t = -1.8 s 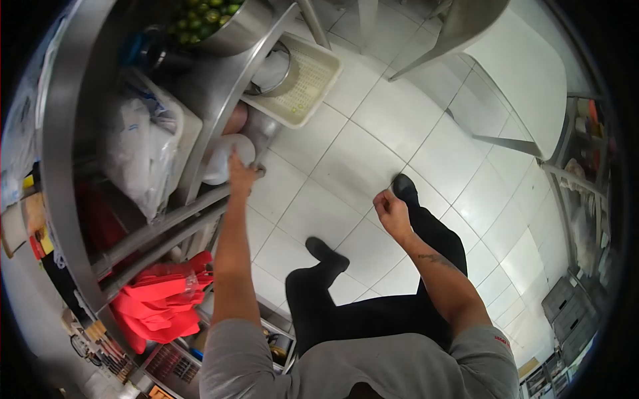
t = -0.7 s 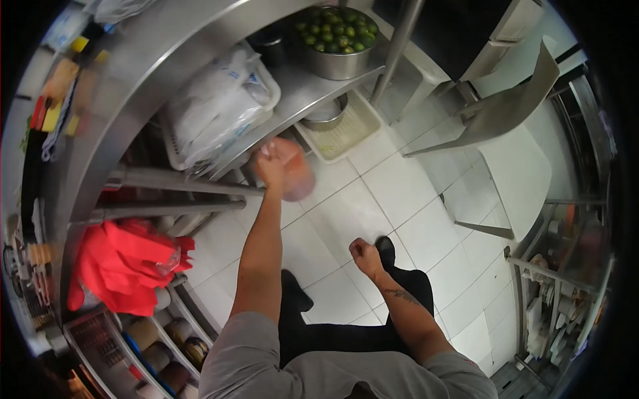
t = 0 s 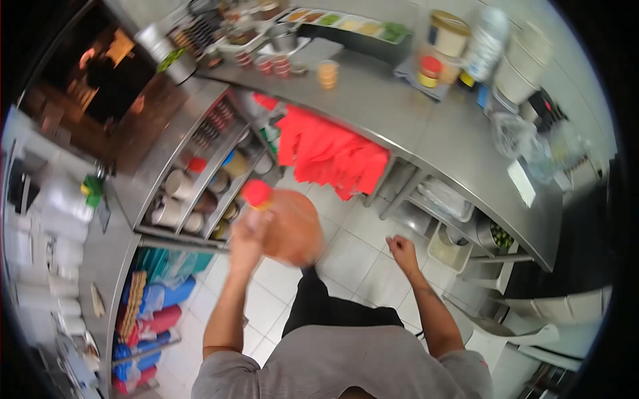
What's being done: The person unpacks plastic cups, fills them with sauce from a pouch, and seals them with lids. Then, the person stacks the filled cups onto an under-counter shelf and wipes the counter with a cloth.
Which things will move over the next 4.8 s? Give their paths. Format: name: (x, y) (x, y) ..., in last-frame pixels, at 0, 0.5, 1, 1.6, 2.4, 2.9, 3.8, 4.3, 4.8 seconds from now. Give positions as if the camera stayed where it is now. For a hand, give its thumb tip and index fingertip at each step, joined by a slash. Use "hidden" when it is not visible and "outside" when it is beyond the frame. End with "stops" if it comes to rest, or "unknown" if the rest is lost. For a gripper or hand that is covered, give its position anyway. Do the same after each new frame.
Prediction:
orange sauce jug with red cap: (288, 226) (105, 202) (98, 200) stops
large pack of plastic cup sleeves: hidden hidden hidden hidden hidden hidden (266, 159) (181, 145) (172, 125)
left hand: (270, 214)/(264, 212) (76, 186)/(81, 193) (139, 145)/(142, 142) (291, 106)/(293, 109) (284, 97)/(286, 97) (269, 100)/(271, 96) (231, 160)/(238, 157) (153, 150)/(160, 150) (155, 125)/(150, 131)
right hand: (388, 239)/(393, 249) (247, 155)/(247, 150) (288, 101)/(294, 94) (337, 112)/(344, 108) (322, 126)/(328, 124) (286, 117)/(293, 116) (285, 117)/(276, 122) (292, 105)/(302, 103) (292, 112)/(300, 111)

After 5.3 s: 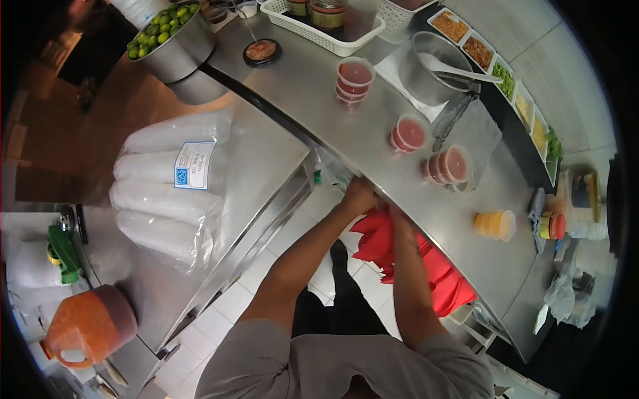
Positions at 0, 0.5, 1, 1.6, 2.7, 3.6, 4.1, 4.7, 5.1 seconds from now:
orange sauce jug with red cap: (90, 325) (90, 325) (90, 325) (90, 325) (82, 330) (72, 349) stops
clear plastic bag: (337, 174) (347, 178) (332, 189) (343, 179) (153, 313) (75, 306) (68, 300) (66, 287) (92, 257)
small clear plastic cups: hidden hidden hidden hidden hidden (88, 319) (80, 312) (74, 329) (79, 298)
left hand: (378, 196)/(378, 185) (377, 188)/(377, 185) (330, 205)/(344, 197) (376, 201)/(371, 198) (103, 334)/(88, 324) (90, 322)/(85, 323) (87, 313)/(81, 306) (72, 340)/(64, 328) (80, 307)/(75, 302)
right hand: (385, 185)/(392, 183) (375, 194)/(381, 194) (343, 212)/(357, 187) (372, 196)/(364, 192) (142, 307)/(143, 290) (68, 299)/(76, 293) (63, 296)/(68, 296) (67, 284)/(71, 284) (74, 240)/(79, 225)

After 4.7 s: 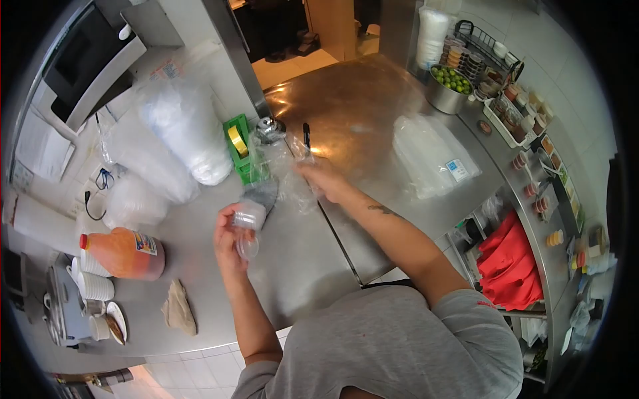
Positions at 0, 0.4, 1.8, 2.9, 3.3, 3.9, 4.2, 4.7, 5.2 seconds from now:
large pack of plastic cup sleeves: (433, 155) (433, 155) (352, 184) stops
clear plastic bag: (284, 170) (389, 164) (387, 210) (464, 222) (465, 221) (464, 221) (465, 220) (451, 260) (284, 282)
short stack of clear plastic cups: hidden hidden hidden hidden hidden hidden (503, 223) (491, 221) (250, 232)
small clear plastic cups: (249, 217) (214, 205) stops
left hand: (240, 227)/(239, 206) (218, 213)/(211, 204) (366, 222)/(340, 189) (460, 213)/(461, 206) (461, 212)/(462, 205) (459, 213)/(460, 205) (460, 211)/(462, 204) (441, 246)/(446, 237) (267, 272)/(269, 271)
right hand: (299, 167)/(296, 171) (402, 140)/(401, 136) (389, 185)/(376, 171) (492, 208)/(493, 208) (497, 205)/(497, 205) (503, 200)/(500, 199) (511, 214)/(506, 208) (504, 229)/(486, 212) (251, 239)/(254, 215)

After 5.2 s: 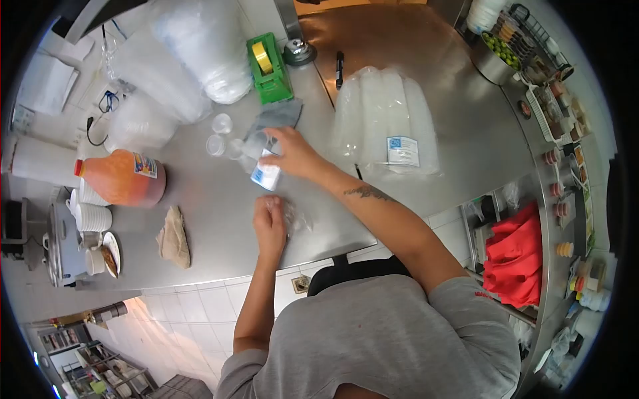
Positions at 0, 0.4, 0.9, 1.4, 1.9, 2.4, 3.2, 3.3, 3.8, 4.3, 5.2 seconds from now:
clear plastic bag: (294, 216) (273, 190) (239, 190) (236, 184) hidden hidden hidden hidden hidden (261, 179) (348, 178)
short stack of clear plastic cups: (263, 156) (255, 152) (244, 152) stops
left hand: (276, 202)/(278, 201) (261, 171)/(233, 164) (238, 171)/(221, 169) (233, 177)/(222, 165) (221, 180)/(207, 172) (227, 170)/(211, 172) (225, 173)/(212, 172) (228, 171)/(213, 172) (223, 175)/(209, 177) (246, 176)/(242, 170) (350, 161)/(353, 138)
right hand: (263, 162)/(270, 136) (280, 155)/(275, 129) (490, 205)/(482, 200) (518, 201)/(523, 203) (518, 207)/(525, 207) (517, 184)/(524, 186) (519, 202)/(524, 200) (519, 199)/(522, 197) (518, 190)/(524, 187) (491, 205)/(494, 201) (360, 139)/(363, 139)

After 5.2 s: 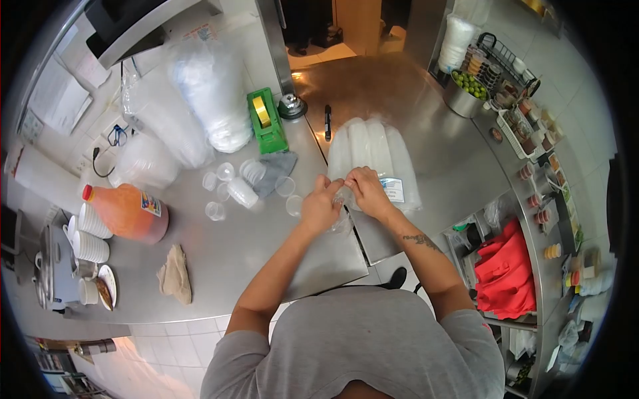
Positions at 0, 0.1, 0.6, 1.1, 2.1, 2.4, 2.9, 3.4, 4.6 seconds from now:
large pack of plastic cup sleeves: (371, 163) (372, 162) (369, 165) (364, 179) (363, 181) (361, 183) (363, 170) (370, 165) (364, 179)
clear plastic bag: (339, 217) (341, 217) (335, 227) (337, 248) (336, 268) (341, 267) (337, 290) (326, 225) (213, 251)
sleeve of clear plastic cups: hidden hidden hidden hidden hidden hidden hidden (324, 168) (231, 208)
left hand: (340, 202)/(342, 183) (341, 201)/(340, 186) (336, 205)/(335, 202) (338, 227)/(331, 221) (341, 243)/(339, 239) (341, 240)/(345, 234) (340, 267)/(346, 262) (345, 198)/(326, 165) (199, 230)/(190, 220)
right hand: (348, 183)/(350, 183) (349, 183)/(348, 182) (348, 183)/(334, 174) (339, 196)/(327, 187) (339, 211)/(328, 190) (352, 205)/(346, 195) (373, 144)/(372, 134) (338, 169)/(329, 155) (291, 238)/(281, 224)

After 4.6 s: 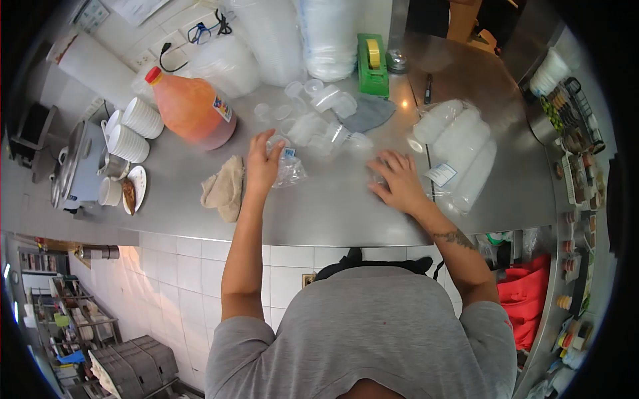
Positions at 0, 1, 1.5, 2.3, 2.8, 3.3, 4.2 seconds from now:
clear plastic bag: (289, 170) (301, 203) (309, 362) outside outside outside outside
left hand: (282, 142)/(273, 130) (291, 184)/(283, 188) (298, 320)/(290, 317) outside outside outside outside
right hand: (378, 182)/(373, 164) (319, 191)/(311, 191) (294, 304)/(285, 318) outside outside outside outside

